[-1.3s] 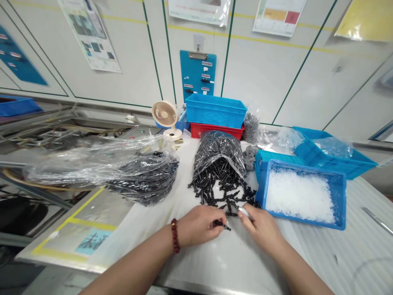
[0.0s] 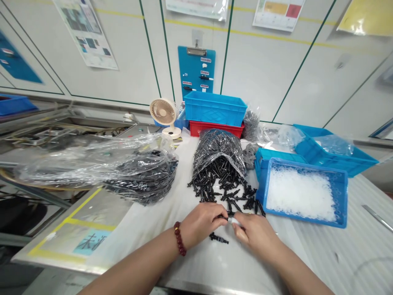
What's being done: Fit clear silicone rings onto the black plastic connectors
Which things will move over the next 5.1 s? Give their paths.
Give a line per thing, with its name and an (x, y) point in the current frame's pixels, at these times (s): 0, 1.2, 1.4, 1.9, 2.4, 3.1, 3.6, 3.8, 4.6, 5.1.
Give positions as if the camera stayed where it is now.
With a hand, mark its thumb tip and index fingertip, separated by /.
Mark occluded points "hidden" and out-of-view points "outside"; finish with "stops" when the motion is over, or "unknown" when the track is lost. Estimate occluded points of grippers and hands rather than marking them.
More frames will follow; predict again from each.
white pen-shaped ring applicator: (235, 221) (238, 221) (239, 221) (240, 221) (227, 230) (265, 209) (305, 190) (273, 196) (245, 213) (302, 195)
black plastic connector: (222, 218) (225, 218) (226, 218) (226, 218) (216, 210) (220, 223) (223, 231) stops
black plastic connector: hidden hidden hidden hidden hidden hidden (209, 205) (210, 205) (220, 208) (223, 210)
left hand: (226, 219)/(226, 220) (228, 219)/(229, 218) (228, 219)/(230, 219) (227, 219)/(230, 218) (216, 209)/(217, 212) (221, 222)/(226, 223) (212, 209)/(206, 208) (208, 205)/(208, 207) (223, 211)/(226, 210) (223, 212)/(226, 212)
right hand: (236, 223)/(239, 229) (237, 222)/(241, 229) (236, 222)/(241, 229) (234, 220)/(242, 229) (229, 229)/(221, 226) (261, 205)/(259, 203) (297, 195)/(297, 189) (274, 201)/(269, 194) (245, 214)/(248, 224) (287, 197)/(291, 193)

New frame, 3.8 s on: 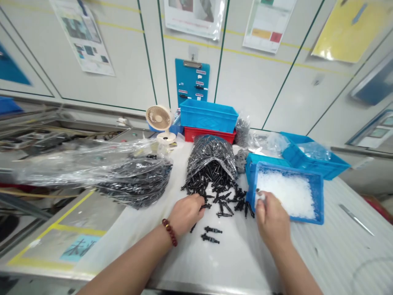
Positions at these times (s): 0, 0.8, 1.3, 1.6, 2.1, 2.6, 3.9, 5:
white pen-shaped ring applicator: (261, 196) (236, 213) (287, 195) (248, 206) (234, 221) (231, 226) stops
black plastic connector: (204, 206) (213, 208) (216, 211) (214, 205) (223, 215) (222, 223) stops
left hand: (202, 207)/(202, 209) (216, 211)/(218, 210) (216, 212)/(219, 212) (214, 205)/(219, 205) (221, 216)/(223, 217) (224, 226)/(223, 225) (219, 220)/(221, 223) (221, 223)/(224, 223)
right hand: (262, 200)/(258, 195) (236, 214)/(239, 223) (274, 197)/(278, 193) (247, 206)/(244, 210) (235, 222)/(237, 231) (234, 228)/(235, 235) stops

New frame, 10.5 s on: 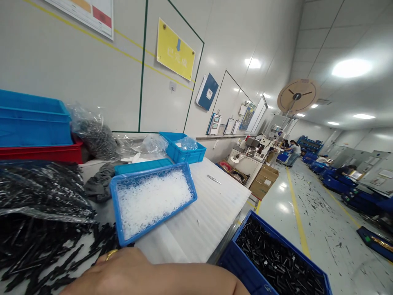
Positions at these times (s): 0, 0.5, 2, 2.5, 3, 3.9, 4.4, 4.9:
white pen-shaped ring applicator: hidden outside outside outside (69, 294) outside outside outside

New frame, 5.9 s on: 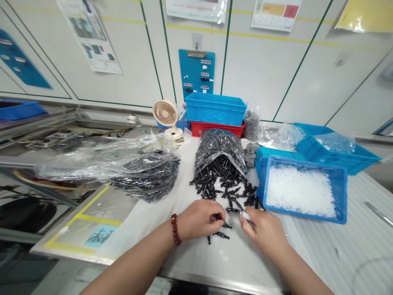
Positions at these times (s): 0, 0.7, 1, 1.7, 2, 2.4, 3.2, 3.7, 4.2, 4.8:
white pen-shaped ring applicator: (246, 216) (242, 210) (241, 211) (241, 220) (239, 223) (239, 221) (240, 223) (243, 218) (244, 214) (241, 212)
black plastic connector: (222, 223) (209, 224) stops
black plastic connector: hidden (211, 200) (222, 198) (227, 214) (226, 219) (226, 216) (227, 218) (226, 213) (215, 214) (215, 214)
black plastic connector: hidden hidden hidden hidden hidden hidden hidden hidden (205, 194) (221, 203)
left hand: (221, 222)/(225, 221) (207, 201)/(206, 204) (218, 200)/(224, 197) (226, 218)/(229, 219) (227, 223)/(231, 222) (228, 217)/(232, 219) (227, 220)/(232, 221) (222, 217)/(227, 217) (207, 196)/(207, 197) (221, 204)/(225, 204)
right hand: (242, 215)/(248, 223) (244, 212)/(240, 210) (243, 214)/(243, 219) (240, 221)/(242, 227) (236, 223)/(240, 228) (239, 222)/(239, 227) (236, 222)/(242, 229) (239, 217)/(247, 225) (245, 216)/(246, 220) (243, 215)/(242, 220)

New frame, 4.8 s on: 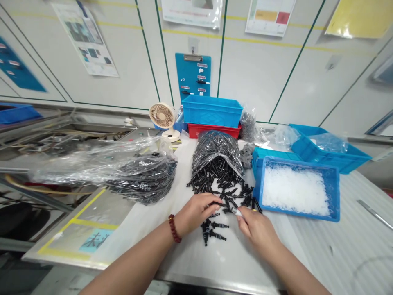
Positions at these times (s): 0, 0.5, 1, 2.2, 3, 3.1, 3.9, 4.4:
white pen-shaped ring applicator: (238, 213) (237, 218) (236, 224) (239, 223) (240, 215) stops
black plastic connector: (218, 204) (223, 213) (224, 220) (224, 220) (212, 219) (212, 219) hidden hidden
black plastic connector: hidden hidden hidden hidden (208, 193) (208, 193) (224, 210) (224, 209)
left hand: (218, 205)/(222, 205) (221, 215)/(224, 214) (225, 222)/(229, 221) (225, 221)/(230, 221) (204, 194)/(206, 192) (203, 194)/(206, 194) (222, 212)/(222, 212) (221, 209)/(221, 210)
right hand: (240, 215)/(239, 220) (237, 220)/(238, 226) (233, 223)/(237, 229) (233, 221)/(240, 227) (238, 215)/(241, 221) (239, 216)/(238, 217) (241, 217)/(241, 223) (241, 218)/(241, 225)

